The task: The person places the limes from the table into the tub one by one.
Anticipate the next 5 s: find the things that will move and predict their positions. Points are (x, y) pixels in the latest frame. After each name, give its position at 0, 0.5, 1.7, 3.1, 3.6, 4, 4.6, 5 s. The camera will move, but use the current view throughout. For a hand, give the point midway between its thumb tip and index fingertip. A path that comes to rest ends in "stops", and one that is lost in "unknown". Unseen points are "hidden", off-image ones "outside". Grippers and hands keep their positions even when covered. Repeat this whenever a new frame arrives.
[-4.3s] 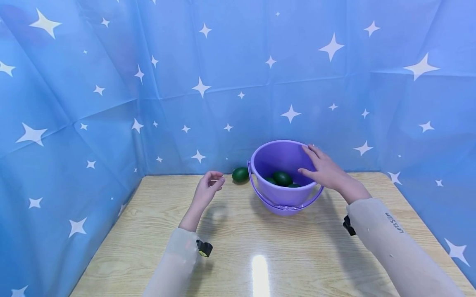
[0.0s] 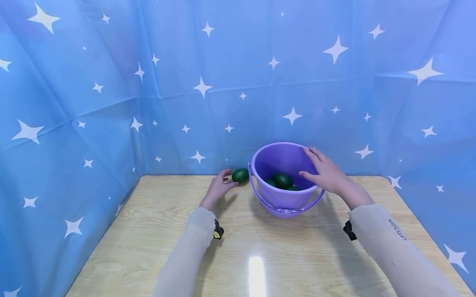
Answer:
green lime: (240, 176) (240, 175) (242, 177) (236, 174) (235, 170) (234, 167) stops
left hand: (240, 176) (243, 175) (248, 178) (240, 174) (238, 170) stops

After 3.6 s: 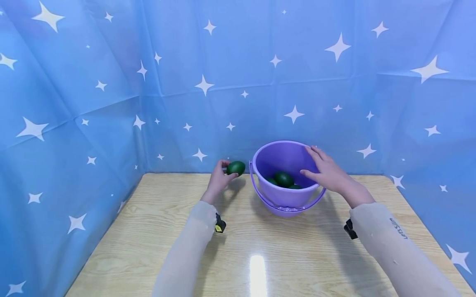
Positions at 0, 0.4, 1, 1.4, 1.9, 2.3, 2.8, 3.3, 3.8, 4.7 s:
green lime: (237, 168) (236, 166) (235, 165) (235, 165) (235, 162) (235, 159) (238, 154) (243, 150) (252, 152) (298, 180)
left hand: (240, 169) (239, 166) (238, 165) (239, 165) (238, 163) (238, 160) (241, 155) (246, 151) (254, 152) unknown

